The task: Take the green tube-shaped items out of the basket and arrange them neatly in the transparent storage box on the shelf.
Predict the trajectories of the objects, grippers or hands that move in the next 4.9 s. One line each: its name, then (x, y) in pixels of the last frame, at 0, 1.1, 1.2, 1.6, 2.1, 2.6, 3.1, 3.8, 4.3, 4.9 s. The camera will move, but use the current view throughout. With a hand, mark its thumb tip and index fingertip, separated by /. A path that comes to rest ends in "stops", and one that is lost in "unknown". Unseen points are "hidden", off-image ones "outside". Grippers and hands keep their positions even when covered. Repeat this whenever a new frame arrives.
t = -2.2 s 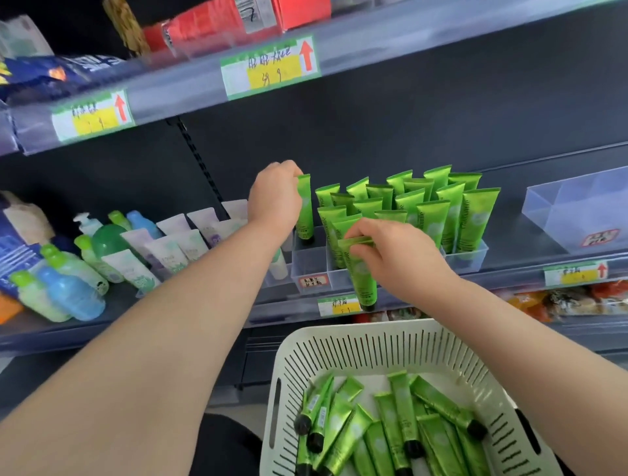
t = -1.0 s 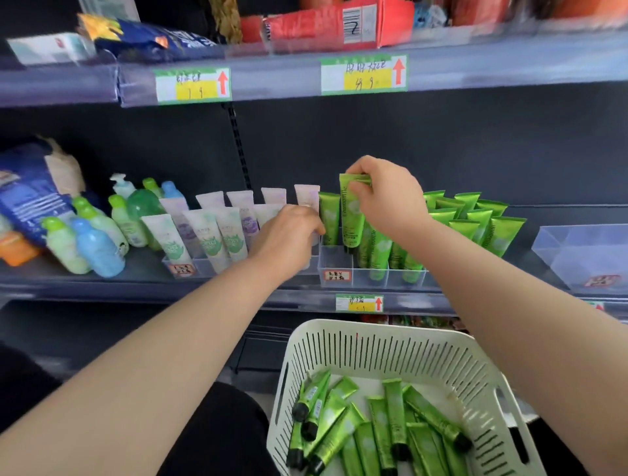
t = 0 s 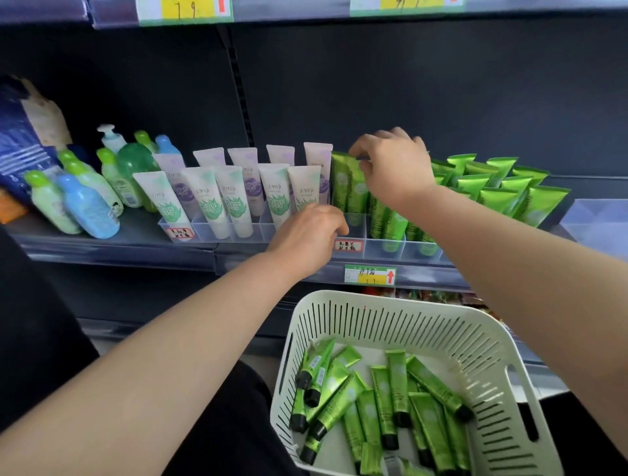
green tube with black cap: (338, 405) (338, 405) (338, 405) (340, 408) (354, 391) (366, 392) (357, 388) (353, 269) (344, 197) (340, 205)
green tube with black cap: (398, 388) (398, 388) (398, 388) (388, 377) (407, 377) (406, 387) (405, 388) (407, 306) (400, 251) (375, 222)
left hand: (331, 227)/(343, 229) (347, 367)/(358, 360) (350, 366)/(360, 360) (351, 369)/(357, 363) (347, 392)/(357, 368) (350, 409)/(367, 365) (353, 396)/(361, 377) (361, 258)/(365, 241) (346, 169)/(353, 159) (322, 184)/(341, 177)
right hand: (369, 157)/(354, 146) (399, 387)/(405, 366) (394, 388)/(407, 367) (388, 391)/(394, 380) (400, 360)/(413, 366) (408, 365)/(405, 354) (408, 366)/(404, 355) (422, 290)/(411, 272) (419, 224)/(407, 210) (392, 194)/(381, 177)

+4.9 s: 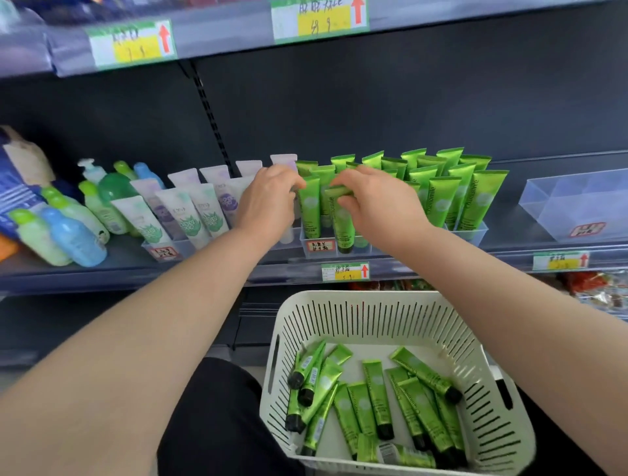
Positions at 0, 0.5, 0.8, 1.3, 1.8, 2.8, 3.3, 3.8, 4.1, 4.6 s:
green tube with black cap: (310, 208) (330, 160) stops
green tube with black cap: (342, 220) (325, 210) (326, 211) (346, 164) stops
clear divided box of green tubes: (392, 238) (392, 238) (392, 238) (392, 238) (389, 240) (393, 229) (400, 209) (401, 193) stops
left hand: (284, 190)/(301, 182) (272, 224)/(291, 216) (275, 226)/(296, 216) (311, 236)/(320, 216) (355, 270)/(343, 231) (377, 259)/(355, 218) (383, 234)/(363, 199) (385, 216)/(366, 185) (384, 210)/(366, 181) (427, 220)/(408, 189)
right hand: (343, 191)/(332, 177) (325, 187)/(314, 173) (334, 189)/(316, 175) (361, 230)/(348, 202) (410, 265)/(420, 228) (420, 248)/(435, 215) (424, 222)/(437, 197) (419, 206)/(434, 186) (418, 201)/(432, 181) (488, 214)/(521, 186)

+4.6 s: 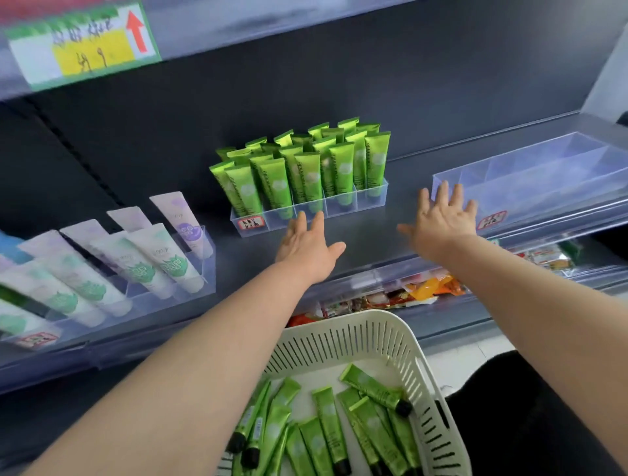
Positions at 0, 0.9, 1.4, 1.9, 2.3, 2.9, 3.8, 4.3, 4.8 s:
clear divided storage box: (535, 184) (410, 220) (400, 224) (327, 242) (314, 244) stops
green tube with black cap: (249, 416) (249, 416) (249, 416) (249, 416) (249, 416) (249, 416) (249, 416) (258, 402) (270, 392)
green tube with black cap: (379, 436) (379, 436) (379, 436) (379, 436) (379, 436) (379, 436) (366, 437) (343, 407) (340, 412)
left hand: (341, 240)/(317, 208) (298, 260)/(282, 223) (333, 289)/(335, 242) (236, 314)/(250, 264) (230, 310)/(239, 264) (277, 382)/(288, 351) (287, 460)/(299, 437) (263, 447)/(256, 413) (277, 431)/(276, 396)
right hand: (401, 221)/(428, 186) (352, 238)/(345, 204) (398, 263)/(393, 223) (324, 289)/(308, 246) (311, 294)/(293, 248) (348, 379)/(324, 346) (380, 450)/(377, 440) (328, 398)/(339, 389) (325, 402)/(335, 390)

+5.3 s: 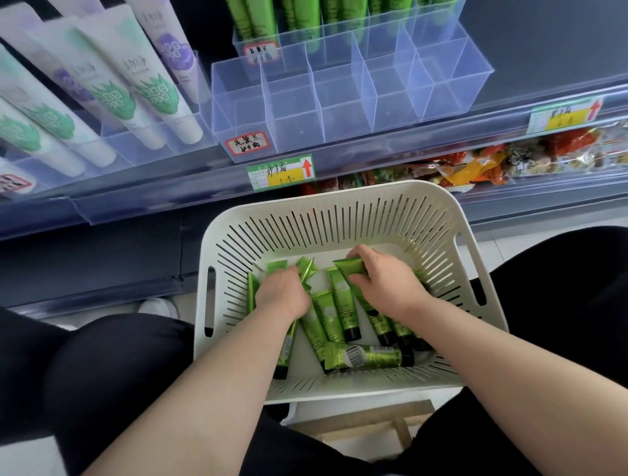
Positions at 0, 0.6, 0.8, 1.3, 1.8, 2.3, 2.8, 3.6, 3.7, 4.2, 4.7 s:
green tube with black cap: (302, 274) (333, 215) (359, 143) outside outside stops
green tube with black cap: (358, 283) (389, 224) (427, 168) outside outside outside outside outside stops
green tube with black cap: (389, 269) (389, 269) (389, 269) (389, 269) (389, 269) (389, 269) (389, 269) (389, 269) (389, 269) (389, 269) (378, 275)
left hand: (301, 300)/(297, 277) (339, 196)/(331, 178) (362, 108)/(362, 85) outside outside outside outside (298, 167)/(320, 162) (293, 199)/(318, 194) (303, 285)/(319, 271) (316, 297)/(325, 287)
right hand: (350, 269)/(349, 253) (386, 202)/(386, 178) (433, 130)/(433, 99) outside outside outside outside (389, 180)/(367, 155) (381, 209)/(358, 187) (394, 275)/(384, 258) (390, 293)/(386, 264)

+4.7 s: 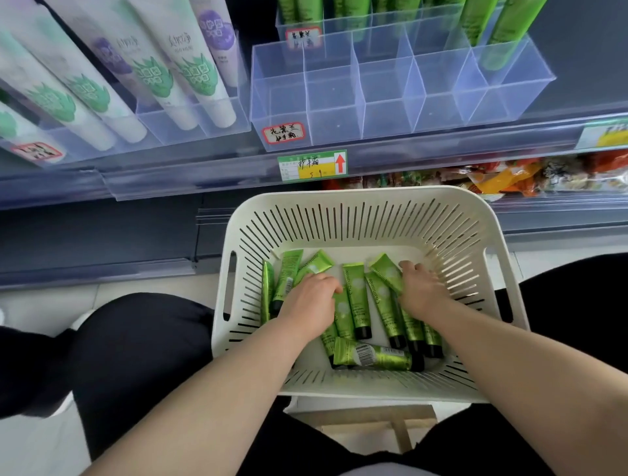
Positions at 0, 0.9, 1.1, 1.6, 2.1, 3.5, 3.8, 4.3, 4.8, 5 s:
green tube with black cap: (358, 300) (358, 307) (360, 305) (362, 293) (364, 207) outside outside outside (426, 0) (426, 0)
green tube with black cap: (394, 278) (405, 279) (405, 275) (402, 272) (425, 232) outside outside outside (452, 17) (452, 34)
left hand: (332, 295)/(341, 285) (348, 289)/(350, 267) (355, 290)/(349, 258) (363, 267)/(359, 258) (362, 179)/(364, 165) outside outside outside outside outside
right hand: (406, 298)/(404, 268) (402, 259)/(404, 248) (415, 265)/(408, 246) (409, 261)/(402, 244) (461, 193)/(437, 176) outside outside outside outside outside

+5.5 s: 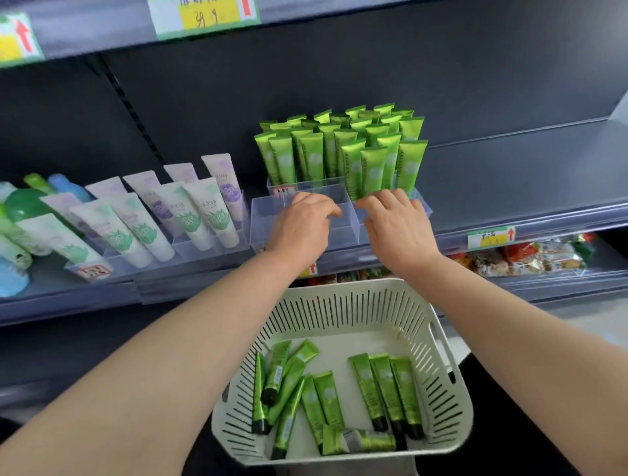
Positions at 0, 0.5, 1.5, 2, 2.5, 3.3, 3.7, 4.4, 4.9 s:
green tube with black cap: (329, 398) (329, 398) (329, 398) (329, 398) (329, 398) (333, 409) (336, 401) (314, 294) (314, 186)
green tube with black cap: (368, 391) (368, 391) (368, 391) (368, 394) (356, 394) (364, 371) (359, 367) (349, 288) (357, 194)
left hand: (323, 216)/(338, 211) (300, 325)/(317, 318) (316, 379)/(325, 371) (317, 379)/(326, 372) (315, 378)/(323, 369) (317, 383)/(319, 371) (335, 380)/(332, 370) (300, 261)/(308, 254) (288, 153)/(297, 145)
right hand: (375, 222)/(364, 205) (365, 320)/(351, 302) (354, 373)/(354, 350) (356, 376)/(361, 346) (353, 398)/(352, 364) (360, 353)/(357, 343) (356, 348)/(350, 340) (352, 263)/(340, 253) (365, 165)/(353, 152)

